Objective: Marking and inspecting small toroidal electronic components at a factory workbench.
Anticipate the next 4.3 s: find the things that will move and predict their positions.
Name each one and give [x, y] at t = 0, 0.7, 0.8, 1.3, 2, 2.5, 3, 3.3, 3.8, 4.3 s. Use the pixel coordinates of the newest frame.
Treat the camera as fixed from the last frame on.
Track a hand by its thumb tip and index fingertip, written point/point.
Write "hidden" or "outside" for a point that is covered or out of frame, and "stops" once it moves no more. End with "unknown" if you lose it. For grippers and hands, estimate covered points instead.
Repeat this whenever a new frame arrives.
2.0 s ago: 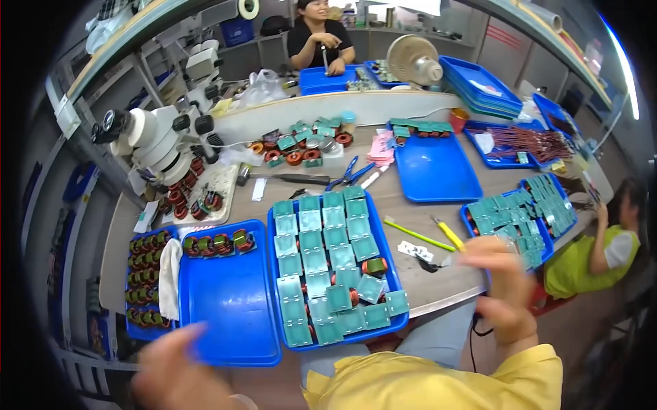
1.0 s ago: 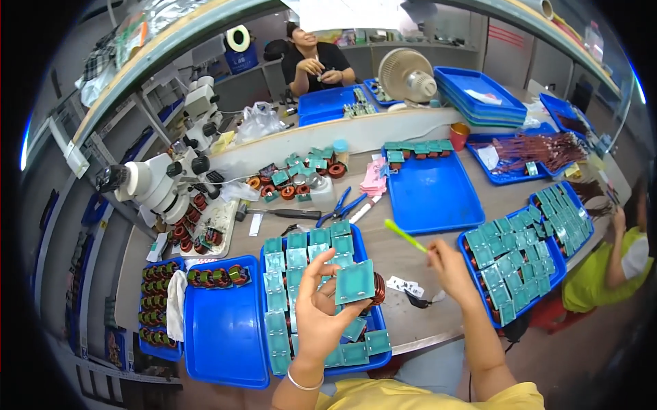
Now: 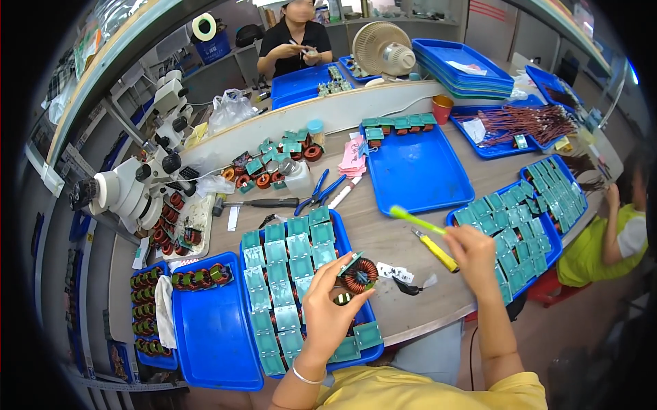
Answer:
copper toroidal coil on teal board: [358, 274] [355, 286] [363, 289] [354, 280] [351, 289] [359, 299] [339, 297] [326, 302] [343, 278] [353, 281]
green toothbrush: [425, 224] [422, 229] [383, 256] [375, 259] [388, 262] [378, 261] [405, 254] [369, 281] [368, 280] [392, 241]
left hand: [370, 294]/[354, 257] [363, 301]/[345, 266] [373, 307]/[354, 268] [363, 294]/[340, 261] [356, 299]/[325, 260] [366, 304]/[333, 271] [357, 298]/[327, 278] [340, 300]/[312, 279] [302, 274]/[327, 259] [302, 281]/[331, 262]
right hand: [444, 240]/[447, 237] [438, 245]/[439, 242] [399, 277]/[392, 269] [394, 283]/[397, 268] [417, 268]/[422, 264] [372, 286]/[354, 293] [416, 279]/[421, 275] [398, 291]/[400, 283] [395, 296]/[390, 287] [406, 244]/[406, 238]

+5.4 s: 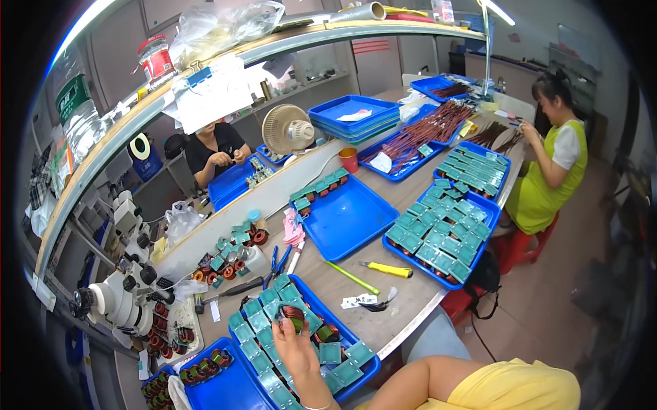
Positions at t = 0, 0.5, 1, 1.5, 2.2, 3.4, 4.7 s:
copper toroidal coil on teal board: [292, 318] [292, 327] [295, 334] [292, 305] [324, 305] [324, 313] [297, 311]
black tweezers: [375, 306] [375, 306] [375, 306] [375, 306] [378, 304] [333, 263] [311, 293]
left hand: [283, 320]/[284, 314] [283, 332]/[281, 318] [287, 343]/[281, 323] [294, 312]/[281, 296] [342, 316]/[305, 284] [319, 336]/[312, 296] [317, 323]/[283, 297]
right hand: outside outside outside [429, 369]/[415, 376] [392, 308]/[386, 300] [344, 259]/[336, 251] [321, 296]/[305, 275]

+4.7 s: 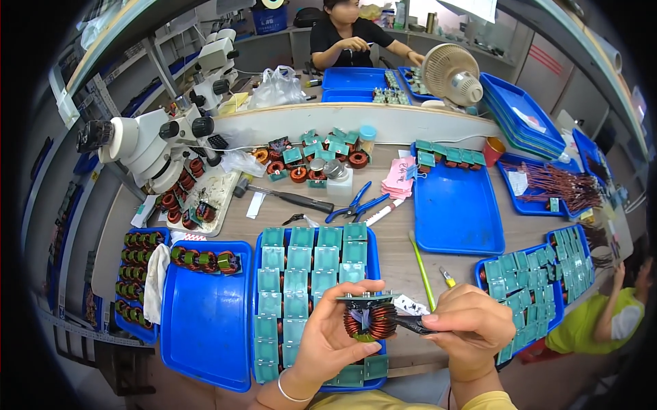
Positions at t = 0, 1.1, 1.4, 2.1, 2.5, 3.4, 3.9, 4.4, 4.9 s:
black tweezers: [413, 324] [400, 314] [400, 314] [401, 314] [406, 315] [398, 318] [395, 318] [389, 319] [411, 270]
right hand: [418, 332]/[429, 307] [402, 330]/[415, 323] unknown

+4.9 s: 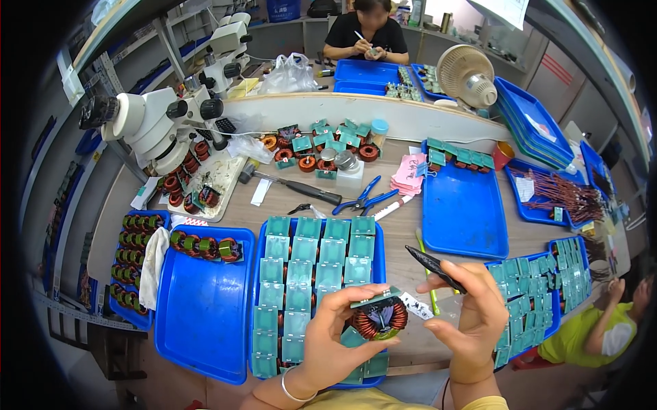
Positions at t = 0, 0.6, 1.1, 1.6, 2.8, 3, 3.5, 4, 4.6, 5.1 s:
copper toroidal coil on teal board: [380, 315] [371, 320] [426, 317] [425, 312] [461, 298] [485, 295] [445, 302] [491, 299] [495, 317] [548, 323]
black tweezers: [435, 269] [411, 267] [432, 276] [429, 255] [417, 273] [428, 276] [416, 267] [428, 284] [450, 266] [413, 272]
left hand: [395, 341]/[369, 288] [390, 347]/[369, 286] [395, 356]/[375, 294] [395, 354]/[373, 290] [387, 357]/[366, 292] [389, 361]/[368, 295] [396, 354]/[371, 303] [399, 360]/[381, 298] [387, 362]/[368, 299] [387, 361]/[359, 302]
right hand: [415, 327]/[441, 266] [390, 347]/[415, 265] [394, 347]/[440, 276] [400, 351]/[434, 257] [395, 350]/[423, 270] [400, 352]/[439, 275] [403, 340]/[424, 263] [403, 356]/[443, 281] [411, 356]/[463, 265] [393, 353]/[428, 270]

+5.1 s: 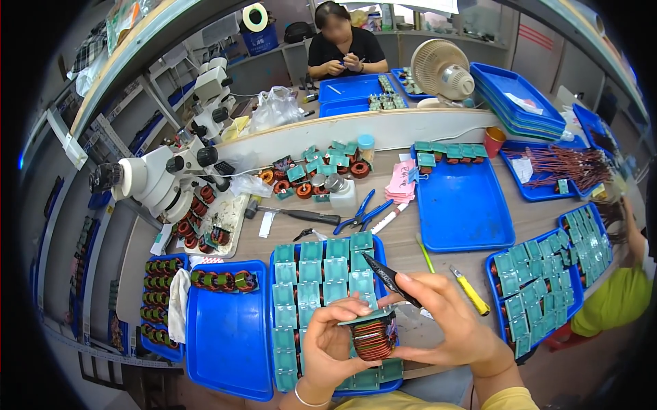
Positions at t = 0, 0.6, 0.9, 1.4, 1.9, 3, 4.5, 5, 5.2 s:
copper toroidal coil on teal board: [374, 335] [372, 331] [263, 311] [236, 323] [209, 310] [200, 301] stops
black tweezers: [391, 280] [384, 271] [449, 243] [476, 233] [434, 225] [420, 249] [438, 284] [432, 293] [435, 296]
copper toroidal coil on teal board: [390, 370] [390, 370] [390, 370] [390, 370] [390, 370] [398, 335] [405, 325] [404, 331] [406, 332]
left hand: [385, 363]/[350, 312] [383, 362]/[345, 290] [270, 329]/[234, 291] [233, 323]/[221, 309] [214, 320]/[204, 303] [401, 359]/[396, 317] [409, 349]/[394, 299] [410, 353]/[399, 305] [408, 357]/[399, 307]
right hand: [389, 356]/[397, 277] [387, 358]/[391, 267] [419, 349]/[450, 234] [463, 305]/[487, 219] [429, 249]/[436, 218] [431, 254]/[423, 243] [407, 349]/[438, 283] [405, 353]/[432, 294] [405, 356]/[432, 298]

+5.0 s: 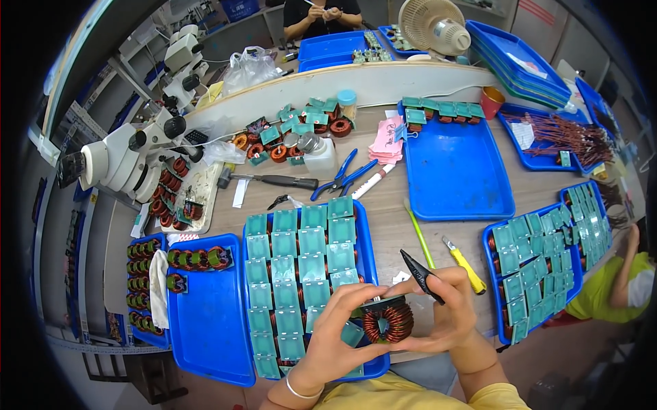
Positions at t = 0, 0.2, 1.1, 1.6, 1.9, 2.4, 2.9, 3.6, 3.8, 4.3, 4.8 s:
black tweezers: [421, 276] [424, 279] [394, 261] [406, 270] [412, 280] [421, 274] [414, 260] [402, 263] [415, 264] [444, 260] [445, 260]
copper toroidal coil on teal board: [387, 319] [390, 320] [371, 306] [380, 313] [382, 319] [387, 323] [373, 316] [375, 324] [380, 322] [391, 316] [392, 311]
left hand: [394, 344]/[381, 289] [392, 348]/[381, 292] [391, 337]/[357, 284] [361, 309]/[365, 289] [348, 310]/[364, 295] [379, 349]/[366, 295] [390, 343]/[366, 291] [397, 350]/[366, 303] [397, 351]/[368, 303] [389, 347]/[368, 293] [386, 343]/[368, 283]
right hand: [388, 345]/[420, 279] [388, 349]/[420, 284] [386, 337]/[393, 258] [387, 334]/[405, 270] [389, 335]/[412, 282] [392, 347]/[419, 277] [389, 339]/[412, 264] [393, 336]/[403, 261] [393, 335]/[413, 261] [396, 343]/[452, 255] [393, 341]/[454, 257]

